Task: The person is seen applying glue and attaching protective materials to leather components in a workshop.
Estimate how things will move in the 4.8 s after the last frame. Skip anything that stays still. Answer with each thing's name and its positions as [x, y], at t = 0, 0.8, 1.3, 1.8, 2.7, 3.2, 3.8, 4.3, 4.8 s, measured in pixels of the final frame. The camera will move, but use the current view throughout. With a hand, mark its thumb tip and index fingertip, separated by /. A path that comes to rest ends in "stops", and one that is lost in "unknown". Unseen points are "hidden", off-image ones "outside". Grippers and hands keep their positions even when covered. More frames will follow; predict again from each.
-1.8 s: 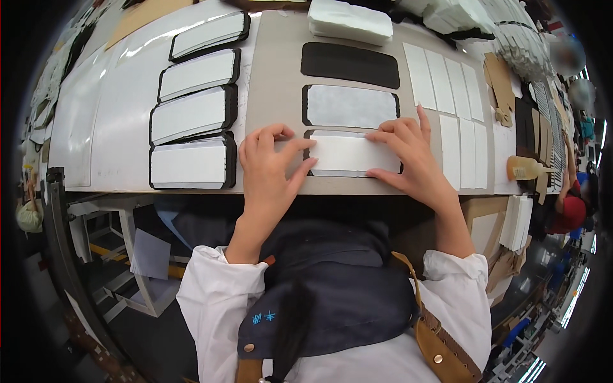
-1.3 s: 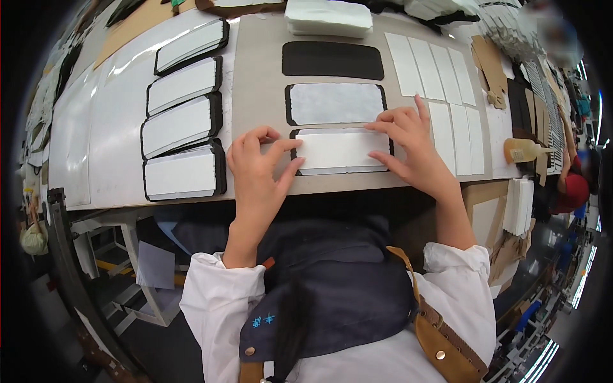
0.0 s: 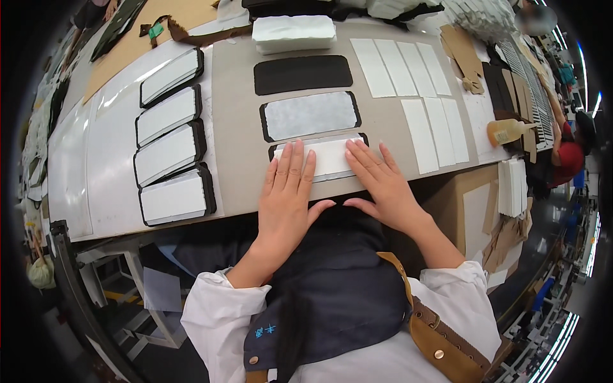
white rectangular strip: [420, 135] [426, 132] [315, 139] [308, 113] stops
left hand: [328, 203]/[312, 151] [350, 194]/[307, 125] [301, 148]/[296, 133] [268, 142]/[259, 124] [265, 140]/[267, 121] [264, 142]/[267, 125] [262, 142]/[265, 123] [284, 134]/[279, 104] [306, 155]/[278, 114]
right hand: [352, 200]/[351, 152] [447, 147]/[452, 140] [343, 153]/[336, 103] [334, 128]/[325, 92] unknown

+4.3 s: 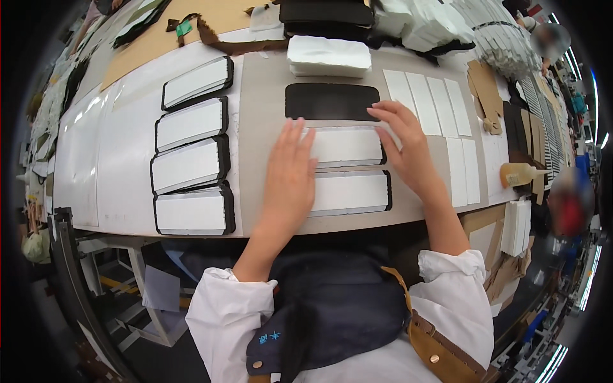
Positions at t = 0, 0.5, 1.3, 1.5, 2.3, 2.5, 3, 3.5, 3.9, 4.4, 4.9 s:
black leather panel with grey lining: [345, 192] [345, 192] [345, 192] [345, 192] [343, 195] [323, 196] [186, 127] [185, 122] [182, 125] [174, 123] [190, 123]
black leather panel with grey lining: [340, 146] [340, 146] [346, 138] [345, 137] [345, 121] [339, 89] [325, 78] [217, 62] [207, 74] [199, 80] [199, 80]
white rectangular strip: [345, 191] [345, 191] [345, 191] [345, 191] [343, 193] [323, 194] [186, 126] [184, 121] [182, 124] [174, 122] [190, 122]
white rectangular strip: [341, 146] [338, 145] [347, 136] [346, 135] [345, 119] [339, 88] [325, 76] [218, 61] [207, 73] [199, 79] [199, 79]
left hand: [314, 160]/[313, 129] [331, 183]/[310, 138] [308, 161]/[297, 155] [308, 158]/[299, 157] [316, 166]/[307, 161] [312, 162]/[298, 162] [165, 108]/[166, 113] [158, 102]/[160, 101] [162, 108]/[157, 101] [160, 110]/[146, 92] [168, 113]/[151, 97]
right hand: [375, 134]/[373, 110] [356, 198]/[367, 138] [377, 124]/[380, 119] [379, 123]/[382, 118] [387, 108]/[387, 106] [390, 82]/[388, 82] [378, 69]/[376, 70] [245, 39]/[247, 39] [224, 51]/[227, 50] [213, 89]/[223, 83] [235, 91]/[235, 77]

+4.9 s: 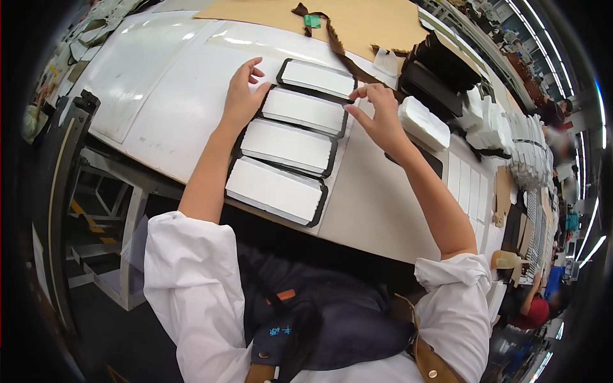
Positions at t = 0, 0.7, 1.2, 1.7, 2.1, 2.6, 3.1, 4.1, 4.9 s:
plain black leather panel: [421, 161] [417, 158] [412, 192] [409, 192] [407, 191] stops
plain black leather panel: hidden hidden [416, 159] [409, 155] [407, 154] [408, 154] [391, 223] stops
left hand: [267, 85]/[261, 60] [304, 115]/[315, 103] [391, 226]/[403, 198] unknown
right hand: [348, 109]/[353, 98] [415, 171]/[416, 169] [407, 203]/[411, 204] [408, 170]/[415, 166] [407, 167]/[412, 166] [412, 163]/[416, 163] [393, 239]/[401, 236] [389, 252]/[408, 227] [501, 255]/[493, 240]

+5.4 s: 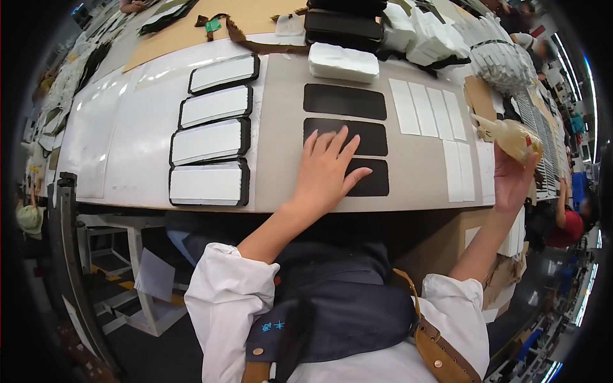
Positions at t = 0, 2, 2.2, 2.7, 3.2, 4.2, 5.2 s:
yellow glue squeeze bottle: [515, 139] [435, 143] [435, 144] [434, 146] [433, 147] [368, 134] [410, 129]
left hand: [366, 176]/[358, 139] [321, 159]/[309, 131] [321, 159]/[310, 131] [319, 158]/[311, 130] [319, 159]/[310, 130] [300, 153]/[300, 130] [309, 155]/[304, 137]
right hand: [531, 153]/[522, 131] [447, 141]/[464, 135] [443, 142]/[462, 138] [443, 145]/[462, 139] [441, 146]/[459, 141] [373, 135]/[407, 117] [426, 123]/[432, 115]

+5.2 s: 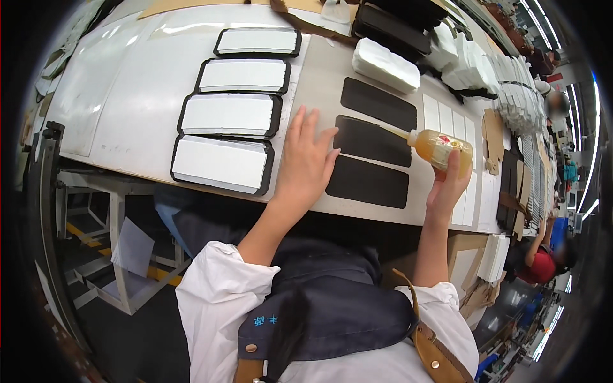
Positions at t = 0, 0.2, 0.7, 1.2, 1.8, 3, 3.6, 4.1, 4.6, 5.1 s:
yellow glue squeeze bottle: [442, 151] [444, 160] [433, 159] [430, 130] [411, 106] [466, 136] [461, 144] [461, 191] [448, 202] [415, 195]
right hand: [454, 148]/[457, 141] [454, 160]/[462, 156] [443, 160]/[457, 156] [443, 134]/[455, 121] [422, 105]/[430, 82] [482, 137]/[481, 124] [476, 144]/[476, 129] [478, 196]/[476, 183] [456, 209]/[468, 199] [411, 206]/[445, 188]

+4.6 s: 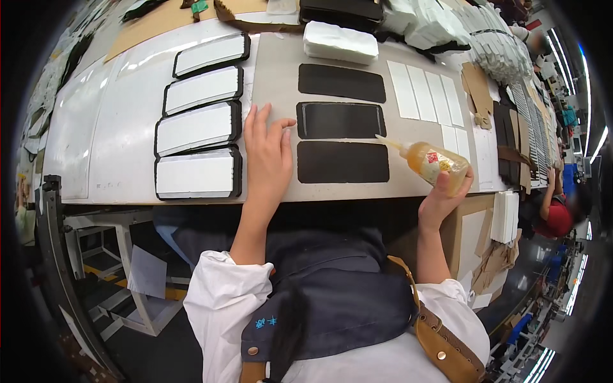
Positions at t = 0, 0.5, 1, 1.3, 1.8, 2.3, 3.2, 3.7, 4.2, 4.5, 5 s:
yellow glue squeeze bottle: [437, 167] [393, 166] [438, 139] [447, 179] [429, 183] [395, 176] [379, 108] [376, 122] [450, 126] [449, 132] [447, 141]
right hand: [445, 172]/[460, 159] [388, 178]/[426, 151] [464, 149]/[451, 128] [452, 184]/[470, 174] [426, 190]/[459, 178] [385, 191]/[428, 167] [388, 111]/[392, 75] [385, 128]/[383, 88] [478, 124]/[452, 102] [471, 130]/[464, 110] [465, 139]/[461, 117]

